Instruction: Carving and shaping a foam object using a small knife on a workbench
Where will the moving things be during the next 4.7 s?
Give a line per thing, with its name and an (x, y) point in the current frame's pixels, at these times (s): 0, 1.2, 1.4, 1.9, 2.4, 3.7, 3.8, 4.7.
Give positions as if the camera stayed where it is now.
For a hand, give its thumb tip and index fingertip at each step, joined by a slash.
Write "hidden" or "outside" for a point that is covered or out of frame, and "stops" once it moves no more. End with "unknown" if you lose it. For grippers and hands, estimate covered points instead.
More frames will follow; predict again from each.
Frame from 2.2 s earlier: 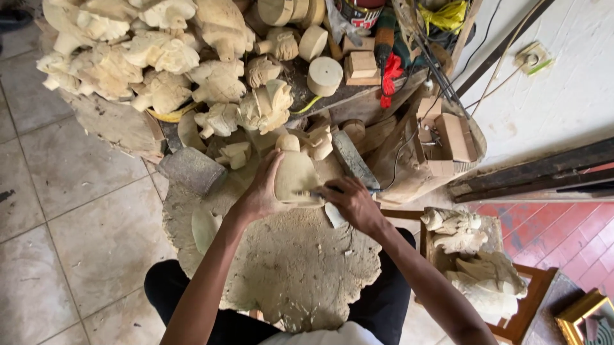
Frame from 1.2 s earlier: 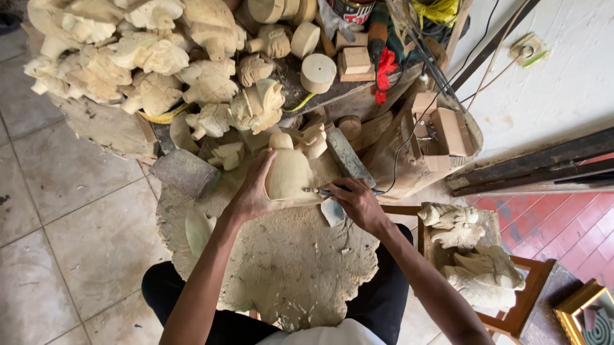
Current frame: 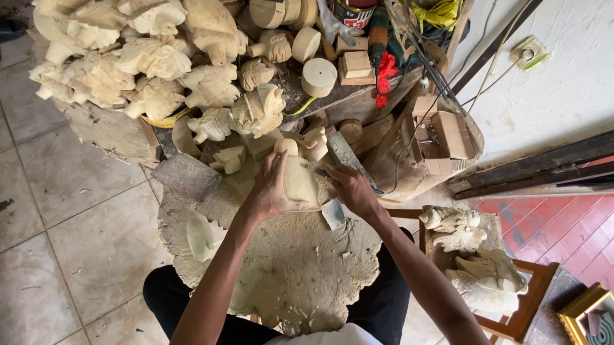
black corded rotary carving tool: (324, 173) (309, 162) (302, 163) (304, 170) (312, 185) (302, 186) (300, 184) (317, 202)
left hand: (309, 211)/(287, 151) (308, 208)/(268, 149) (309, 210)/(267, 151) (309, 210)/(266, 150) (305, 219)/(277, 157) (294, 219)/(277, 155) (292, 220)/(274, 157) (292, 221)/(273, 159)
right hand: (327, 180)/(320, 168) (312, 169)/(302, 162) (305, 169)/(297, 161) (309, 175)/(298, 165) (313, 188)/(302, 179) (304, 189)/(290, 184) (303, 188)/(287, 181) (318, 206)/(304, 196)

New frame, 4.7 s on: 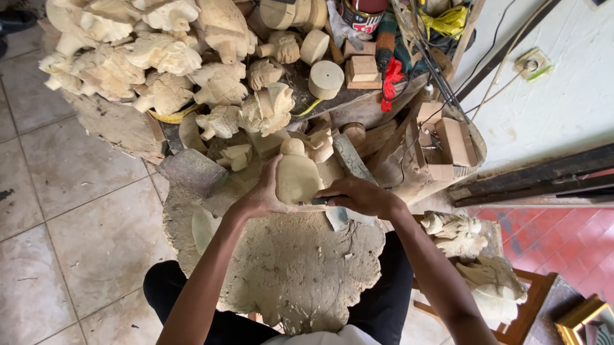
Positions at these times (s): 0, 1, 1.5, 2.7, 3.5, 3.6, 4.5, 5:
black corded rotary carving tool: (324, 201) (331, 203) (333, 204) (329, 188) (327, 164) (327, 161) (338, 168) (336, 165)
left hand: (299, 219)/(282, 157) (300, 218)/(283, 153) (297, 217)/(282, 154) (302, 207)/(279, 163) (300, 157)/(279, 136) (295, 151)/(283, 130) (311, 192)/(281, 130) (313, 196)/(288, 130)
right hand: (325, 205)/(312, 194) (333, 208)/(320, 197) (332, 211)/(322, 200) (334, 195)/(327, 185) (332, 172)/(330, 165) (333, 169)/(330, 163) (346, 173)/(337, 168) (343, 174)/(337, 167)

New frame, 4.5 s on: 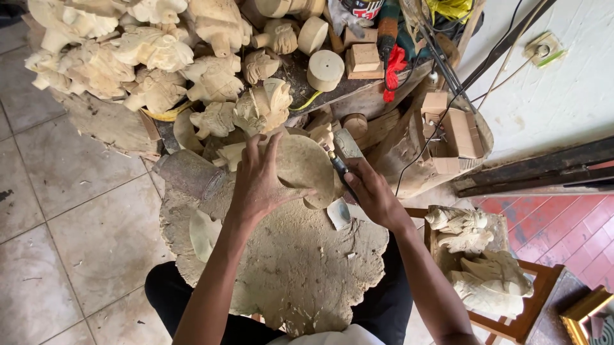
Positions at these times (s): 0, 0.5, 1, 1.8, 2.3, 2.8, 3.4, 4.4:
pale carved bust-shaped block: (302, 168) (308, 172) (308, 171) (315, 163) (315, 163) (313, 160) (310, 159) (308, 158)
black corded rotary carving tool: (341, 169) (339, 166) (337, 161) (337, 154) (335, 152) (335, 157) (333, 165) (324, 173)
left hand: (313, 195)/(280, 130) (315, 199)/(287, 130) (304, 202)/(291, 142) (310, 197)/(292, 137) stops
right hand: (349, 175)/(340, 169) (346, 176)/(340, 168) (341, 167)/(338, 159) (343, 162)/(340, 153) (342, 159)/(337, 152) (343, 161)/(338, 157) (339, 169)/(334, 162) (331, 179)/(328, 173)

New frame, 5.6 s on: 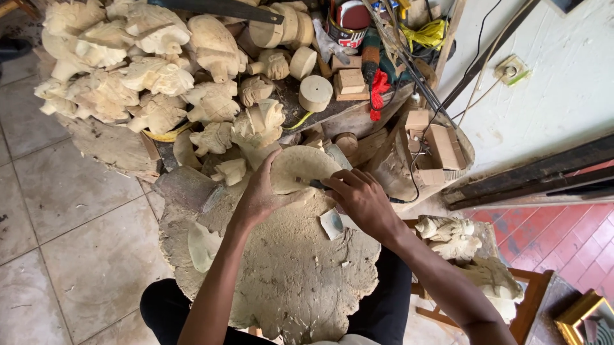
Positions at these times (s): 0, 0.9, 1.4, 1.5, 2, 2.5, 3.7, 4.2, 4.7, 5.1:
pale carved bust-shaped block: (301, 170) (308, 164) (308, 163) (308, 161) (311, 162) (310, 162) (302, 163) stops
black corded rotary carving tool: (320, 185) (329, 182) (331, 179) (331, 178) (333, 173) (333, 177) (338, 165) (336, 166) (332, 176) (325, 190)
left hand: (303, 196)/(280, 146) (313, 188)/(286, 149) (320, 181)/(285, 140) (321, 180)/(287, 139) (318, 180)/(290, 145) (311, 189)/(287, 149) (307, 205)/(280, 143) (310, 199)/(280, 140) (307, 211)/(278, 141) (304, 207)/(278, 138)
right hand: (327, 191)/(324, 186) (332, 191)/(330, 186) (338, 188)/(334, 183) (339, 186)/(334, 181) (338, 178)/(334, 177) (338, 186)/(335, 179) (345, 176)/(336, 166) (341, 176)/(333, 167) (339, 187)/(332, 176) (332, 197)/(323, 189)

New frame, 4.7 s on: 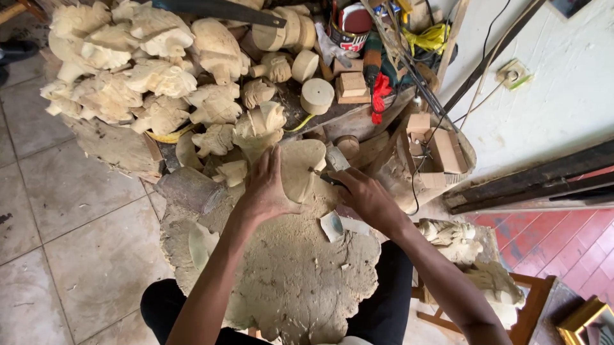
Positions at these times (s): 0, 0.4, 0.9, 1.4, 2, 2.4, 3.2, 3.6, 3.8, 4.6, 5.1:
black corded rotary carving tool: (331, 179) (324, 194) (324, 194) (328, 193) (318, 201) (321, 201) (320, 197) stops
left hand: (305, 214)/(278, 145) (302, 210)/(278, 142) (305, 202)/(279, 149) (309, 197)/(281, 149) (303, 199)/(276, 153) stops
right hand: (338, 191)/(330, 180) (330, 201)/(322, 192) (327, 204)/(320, 193) (331, 203)/(321, 193) (325, 209)/(316, 198) (322, 211)/(315, 203) (323, 205)/(314, 197) stops

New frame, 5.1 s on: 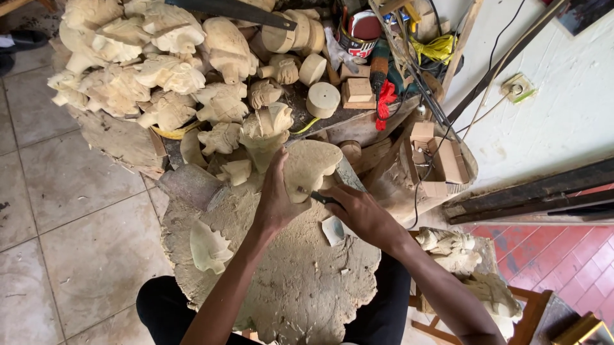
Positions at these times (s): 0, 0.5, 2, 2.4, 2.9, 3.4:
black corded rotary carving tool: (322, 198) (333, 187) (349, 179) (341, 179) stops
right hand: (325, 207)/(321, 200) (337, 196)/(328, 185) (348, 184)/(343, 173) (342, 186)/(338, 174) stops

